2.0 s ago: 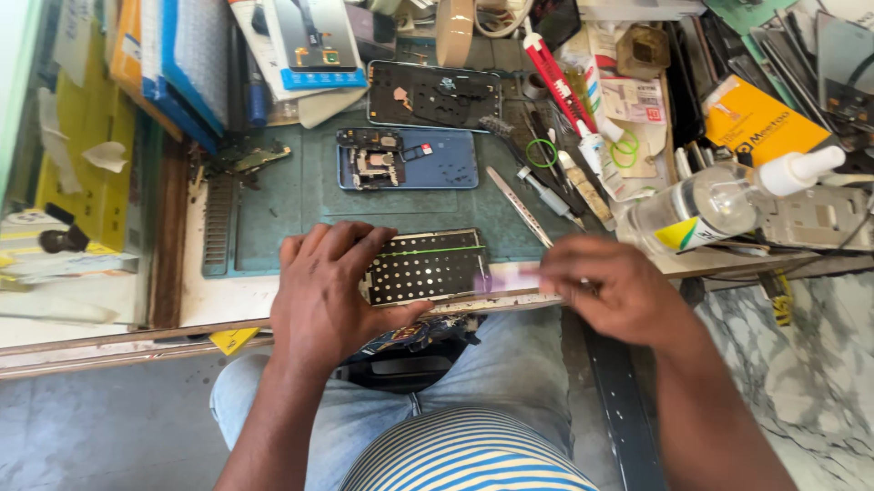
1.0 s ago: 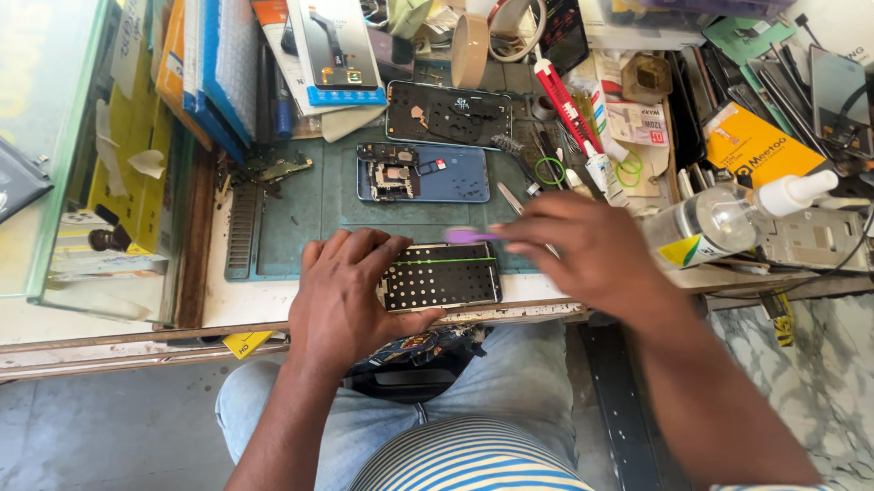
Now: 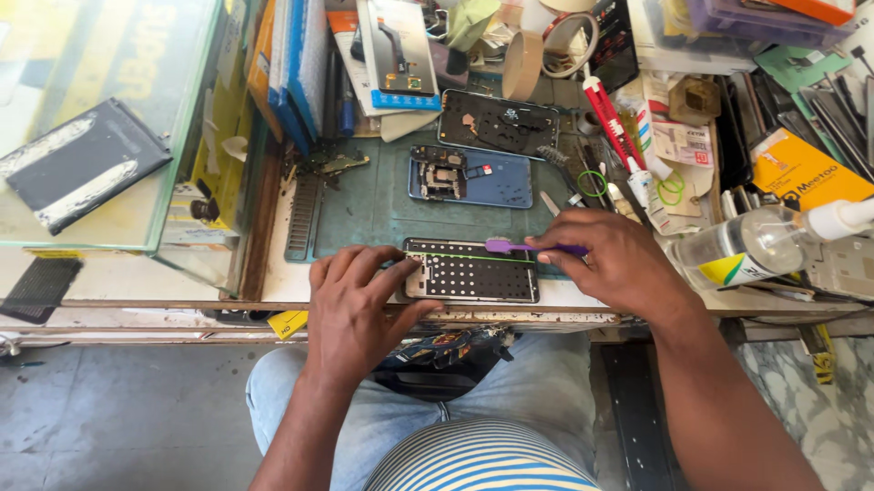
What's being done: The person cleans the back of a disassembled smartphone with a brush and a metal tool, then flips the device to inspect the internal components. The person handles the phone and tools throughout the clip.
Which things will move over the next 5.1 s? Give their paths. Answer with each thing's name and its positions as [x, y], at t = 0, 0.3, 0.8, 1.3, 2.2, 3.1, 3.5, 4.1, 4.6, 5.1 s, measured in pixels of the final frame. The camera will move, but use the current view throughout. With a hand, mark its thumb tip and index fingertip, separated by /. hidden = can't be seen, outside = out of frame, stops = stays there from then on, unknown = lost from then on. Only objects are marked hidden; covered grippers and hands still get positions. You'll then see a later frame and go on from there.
disassembled smartphone chassis: [470, 271] [463, 274] [465, 274] [470, 271] [446, 276] [466, 269] stops
purple toothbrush: [539, 248] [449, 241] [455, 240] [547, 215] [443, 267] [515, 276] [586, 277] [588, 259] [588, 285] [577, 286]
green rubber band: [471, 258] [441, 255] [442, 255] [470, 257] [431, 255] [462, 255] [470, 250] stops
left hand: [439, 306]/[413, 260] [436, 309]/[412, 265] [437, 311]/[412, 267] [437, 311]/[411, 264] [433, 311]/[406, 240] stops
right hand: [546, 259]/[536, 246] [457, 249]/[453, 237] [467, 252]/[462, 239] [552, 232]/[546, 214] [460, 279]/[438, 265] [532, 291]/[510, 273] [595, 288]/[573, 272] [592, 281]/[581, 268] [579, 288]/[564, 275] [576, 290]/[557, 279]

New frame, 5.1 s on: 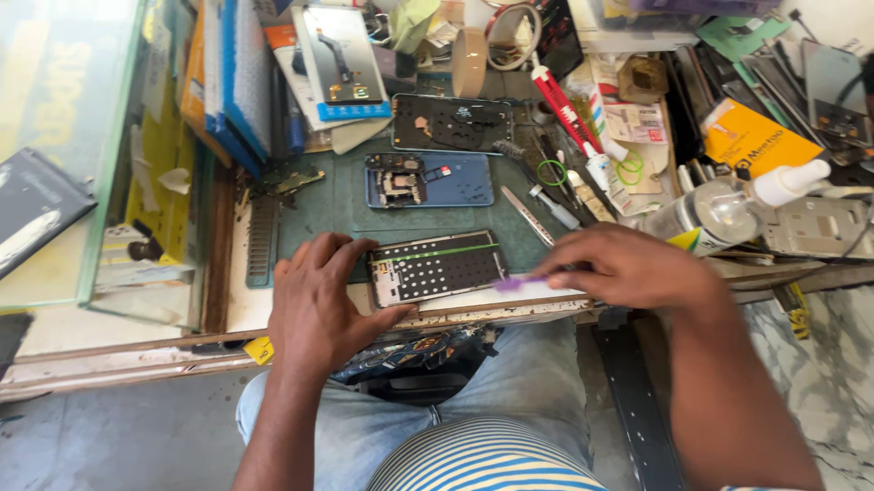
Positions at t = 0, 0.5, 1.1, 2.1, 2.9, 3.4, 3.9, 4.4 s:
disassembled smartphone chassis: [437, 269] [439, 263] [426, 269] [522, 337] [521, 305] [530, 306] [521, 301] [516, 298]
purple toothbrush: [546, 277] [576, 166] [578, 177] stops
green rubber band: [436, 254] [436, 247] [424, 250] [517, 315] [517, 291] [527, 291] [514, 287] [509, 283]
left hand: [408, 314]/[369, 246] [409, 308]/[369, 244] [411, 316]/[360, 229] [497, 417]/[415, 308] [443, 345]/[434, 289] [448, 334]/[457, 303] [448, 339]/[456, 313] [449, 345]/[453, 315]
right hand: [546, 281]/[528, 271] [588, 193]/[579, 163] [470, 318]/[494, 218] [585, 380]/[625, 244] [566, 343]/[603, 234] [572, 345]/[612, 236] [566, 327]/[581, 240] [563, 309]/[570, 246]

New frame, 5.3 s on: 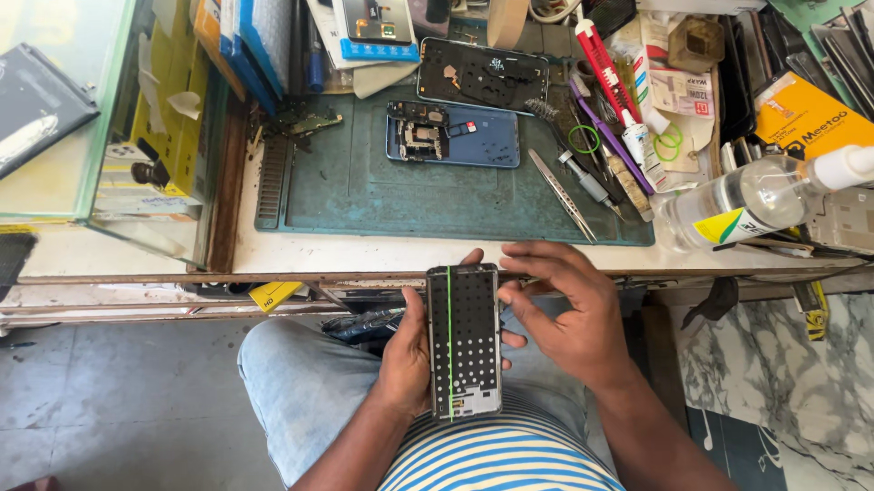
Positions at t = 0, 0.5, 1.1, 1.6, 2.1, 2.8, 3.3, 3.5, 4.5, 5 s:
disassembled smartphone chassis: [464, 341] [461, 343] [470, 359] [468, 357] [460, 340] [485, 334] [486, 328] [472, 352] [455, 355] [415, 340]
green rubber band: [449, 341] [448, 343] [459, 356] [453, 354] [457, 339] [492, 317] [495, 320] [482, 369] [469, 409] [475, 399]
left hand: [401, 284]/[477, 254] [405, 282]/[474, 257] [432, 298]/[500, 319] [431, 297]/[500, 320] [438, 329]/[457, 259] [492, 357]/[481, 273] [475, 361]/[482, 284] [452, 351]/[486, 291] [416, 333]/[466, 291] [349, 312]/[405, 263]
right hand: [508, 293]/[506, 259] [502, 294]/[500, 268] [478, 293]/[465, 276] [474, 293]/[463, 270] [468, 318]/[472, 300] [509, 298]/[512, 299] [514, 289]/[508, 299] [508, 311]/[504, 321] [484, 384]/[494, 390] [483, 388]/[481, 394]

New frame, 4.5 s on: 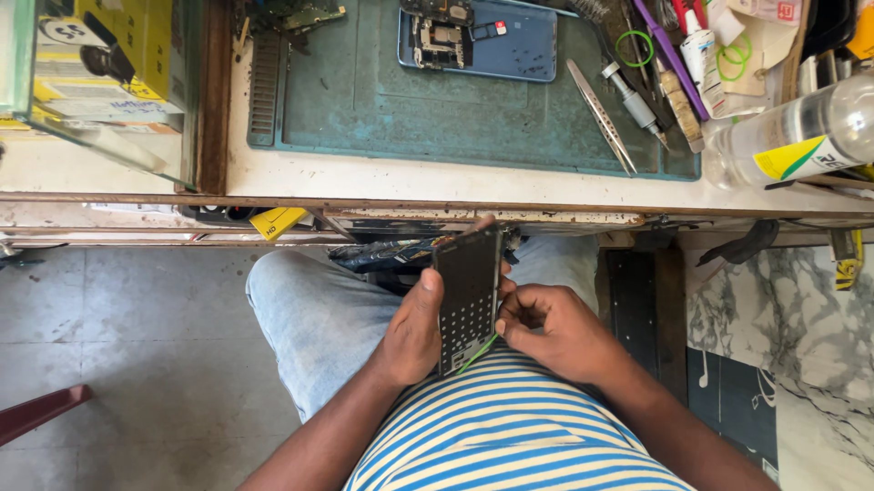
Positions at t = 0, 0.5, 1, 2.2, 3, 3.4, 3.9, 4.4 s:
disassembled smartphone chassis: [468, 299] [424, 281] [397, 272] [413, 219] [410, 205] [417, 215] stops
green rubber band: [479, 353] [486, 344] [519, 267] [568, 134] stops
left hand: [426, 273]/[483, 228] [351, 248]/[414, 195] [311, 241]/[376, 178] [309, 185]/[405, 105] [387, 196]/[388, 149] [401, 207]/[372, 140] [426, 217]/[368, 142] [432, 222]/[368, 142]
right hand: [495, 329]/[506, 335] [495, 333]/[493, 339] [530, 275]/[535, 273] [470, 309]/[455, 268] [487, 264]/[474, 235] [506, 300]/[525, 208] [507, 276]/[517, 226] [504, 278]/[527, 221]

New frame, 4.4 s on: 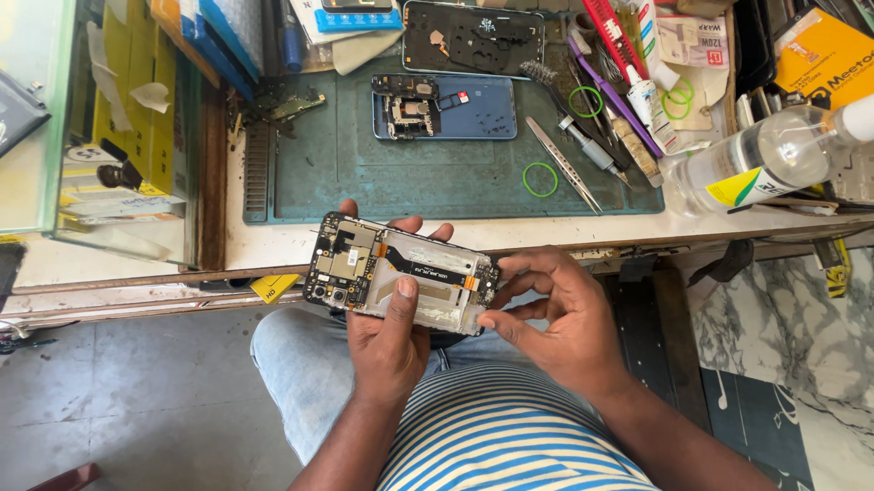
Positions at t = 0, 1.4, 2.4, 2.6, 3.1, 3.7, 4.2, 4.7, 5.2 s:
disassembled smartphone chassis: [402, 274] [410, 278] [416, 275] stops
left hand: [409, 281]/[348, 212] [424, 280]/[355, 209] [427, 278]/[365, 209] [427, 277]/[368, 208] [431, 281]/[367, 210] [430, 280]/[365, 210] [433, 279]/[369, 208] [432, 273]/[372, 205] [431, 273]/[370, 207]
right hand: [486, 322]/[502, 267] [501, 290]/[486, 275] [502, 282]/[493, 277] [502, 282]/[489, 282] [503, 288]/[491, 284] [513, 307]/[493, 293] [516, 293]/[494, 287] stops

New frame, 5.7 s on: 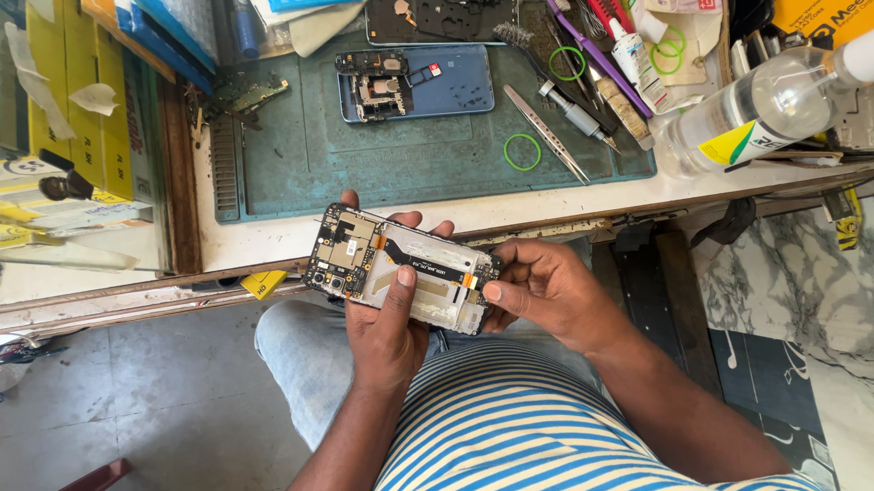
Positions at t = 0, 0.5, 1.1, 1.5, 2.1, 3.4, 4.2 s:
disassembled smartphone chassis: [403, 269] [404, 268] [405, 268] [406, 266] [406, 269] [464, 331] [461, 323]
left hand: [413, 269]/[348, 201] [412, 267]/[348, 202] [413, 269]/[350, 200] [413, 266]/[352, 198] [415, 271]/[352, 201] [453, 309]/[454, 297] [448, 287]/[457, 292]
right hand: [494, 289]/[477, 272] [492, 287]/[476, 274] [493, 288]/[476, 277] [492, 292]/[477, 277] [501, 288]/[479, 280] [501, 290]/[480, 252] [491, 308]/[489, 276]

